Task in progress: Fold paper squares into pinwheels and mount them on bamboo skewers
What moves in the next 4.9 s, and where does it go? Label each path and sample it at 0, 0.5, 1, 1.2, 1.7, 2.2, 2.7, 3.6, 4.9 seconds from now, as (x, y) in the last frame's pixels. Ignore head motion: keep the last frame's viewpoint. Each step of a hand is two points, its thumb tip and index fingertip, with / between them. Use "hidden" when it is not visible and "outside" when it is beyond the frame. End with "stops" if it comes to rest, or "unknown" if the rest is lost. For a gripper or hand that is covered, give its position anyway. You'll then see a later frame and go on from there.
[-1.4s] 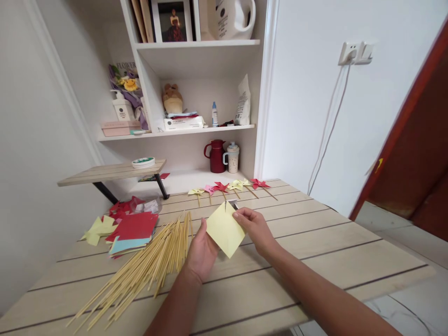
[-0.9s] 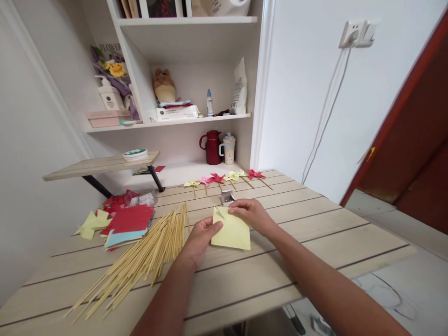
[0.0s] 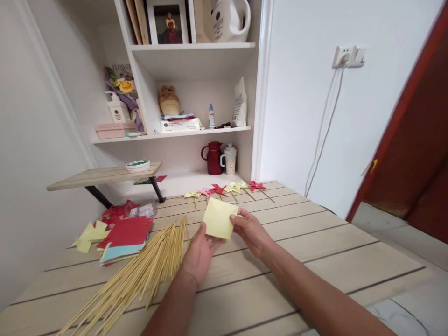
yellow pinwheel paper: (220, 218) (222, 229) (216, 228) (217, 229) (212, 225) (208, 221) (208, 219) (209, 220) (214, 234)
left hand: (204, 221)/(213, 218) (210, 225)/(218, 221) (212, 227)/(215, 225) (212, 229)/(215, 225) (207, 226)/(211, 224) (204, 224)/(209, 219) (205, 226)/(205, 219) (215, 229)/(211, 218) (217, 236)/(213, 223)
right hand: (231, 216)/(232, 215) (231, 218)/(239, 220) (230, 225)/(232, 204) (231, 230)/(225, 220) (232, 227)/(227, 221) (217, 241)/(210, 239) (219, 230)/(218, 235) (220, 226)/(223, 234) (221, 228)/(220, 226)

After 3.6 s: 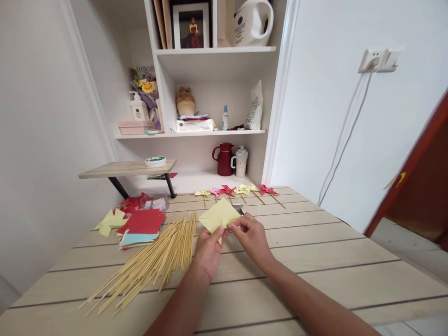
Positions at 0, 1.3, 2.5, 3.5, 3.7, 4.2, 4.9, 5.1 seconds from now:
yellow pinwheel paper: (220, 217) (224, 230) (229, 227) (229, 230) (222, 225) (214, 223) (217, 220) (217, 219)
left hand: (226, 226)/(221, 215) (227, 233)/(224, 220) (227, 227)/(225, 229) (229, 228)/(229, 230) (221, 224)/(219, 227) (215, 223)/(213, 223) (218, 223)/(218, 223) (220, 224)/(219, 224)
right hand: (230, 224)/(233, 231) (231, 226)/(231, 224) (237, 217)/(233, 227) (230, 225)/(230, 231) (236, 220)/(235, 219) (242, 219)/(240, 212) (225, 237)/(223, 238) (228, 230)/(227, 236)

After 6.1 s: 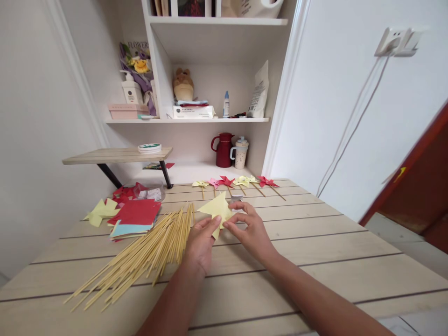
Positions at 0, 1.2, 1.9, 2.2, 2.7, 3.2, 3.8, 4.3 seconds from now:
yellow pinwheel paper: (218, 211) (230, 220) (234, 216) (232, 219) (229, 219) stops
left hand: (223, 216)/(222, 217) (227, 219)/(229, 226) (229, 218)/(232, 218) (230, 220)/(231, 220) (229, 221)/(228, 222) (229, 221)/(227, 225) (229, 219)/(230, 219) (228, 219)/(225, 220)
right hand: (225, 222)/(228, 229) (233, 220)/(233, 222) (234, 217)/(235, 216) (231, 219)/(231, 218) (230, 218)/(229, 220) stops

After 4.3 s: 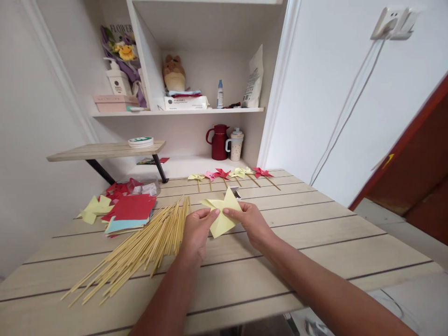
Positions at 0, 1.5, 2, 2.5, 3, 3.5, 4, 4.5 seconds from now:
yellow pinwheel paper: (223, 212) (214, 203) (216, 202) (217, 202) (223, 211) stops
left hand: (223, 211)/(220, 212) (214, 206)/(211, 207) (216, 206)/(214, 208) (217, 206)/(216, 207) (220, 211)/(225, 215) (219, 206)/(217, 199) (224, 210)/(222, 205) (224, 212)/(222, 212)
right hand: (223, 210)/(222, 212) (219, 211)/(223, 218) (220, 210)/(225, 218) (221, 209)/(226, 214) (227, 210)/(227, 196) (229, 207)/(233, 212) stops

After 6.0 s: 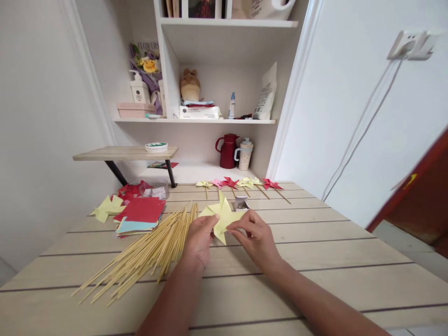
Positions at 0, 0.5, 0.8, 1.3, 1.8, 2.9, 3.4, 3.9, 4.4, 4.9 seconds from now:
yellow pinwheel paper: (222, 217) (226, 215) (229, 216) (229, 216) (230, 217) (231, 219) (234, 217) (234, 222) (234, 224) (222, 215)
left hand: (222, 215)/(221, 218) (227, 216)/(223, 219) (229, 217)/(225, 219) (230, 217)/(225, 219) (230, 217)/(224, 220) (235, 220)/(231, 223) (230, 218)/(222, 211) (229, 224)/(233, 217) (230, 225)/(237, 228) (222, 216)/(220, 217)
right hand: (231, 229)/(228, 230) (233, 221)/(235, 227) (233, 221)/(238, 227) (233, 221)/(239, 228) (234, 221)/(240, 228) (234, 224)/(240, 228) (239, 219)/(244, 226) (240, 223)/(237, 223) (238, 225)/(235, 225) (253, 205)/(253, 195)

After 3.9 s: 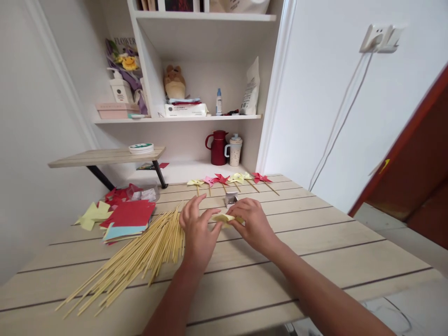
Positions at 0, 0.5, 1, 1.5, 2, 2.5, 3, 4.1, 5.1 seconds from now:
yellow pinwheel paper: (223, 218) (223, 220) (211, 213) (218, 213) (193, 206) (195, 208) (197, 210) (199, 212) (203, 211)
left hand: (218, 221)/(222, 214) (219, 222)/(226, 225) (211, 214)/(209, 215) (220, 217)/(218, 219) (195, 205)/(194, 204) (196, 209)/(194, 205) (197, 210)/(195, 207) (200, 212)/(197, 209) (203, 212)/(202, 209)
right hand: (229, 219)/(226, 220) (227, 221)/(224, 222) (240, 200)/(240, 191) (223, 218)/(223, 218) (250, 193)/(241, 193) (243, 202)/(240, 201) (235, 198)/(236, 202) (234, 191)/(235, 188) unknown

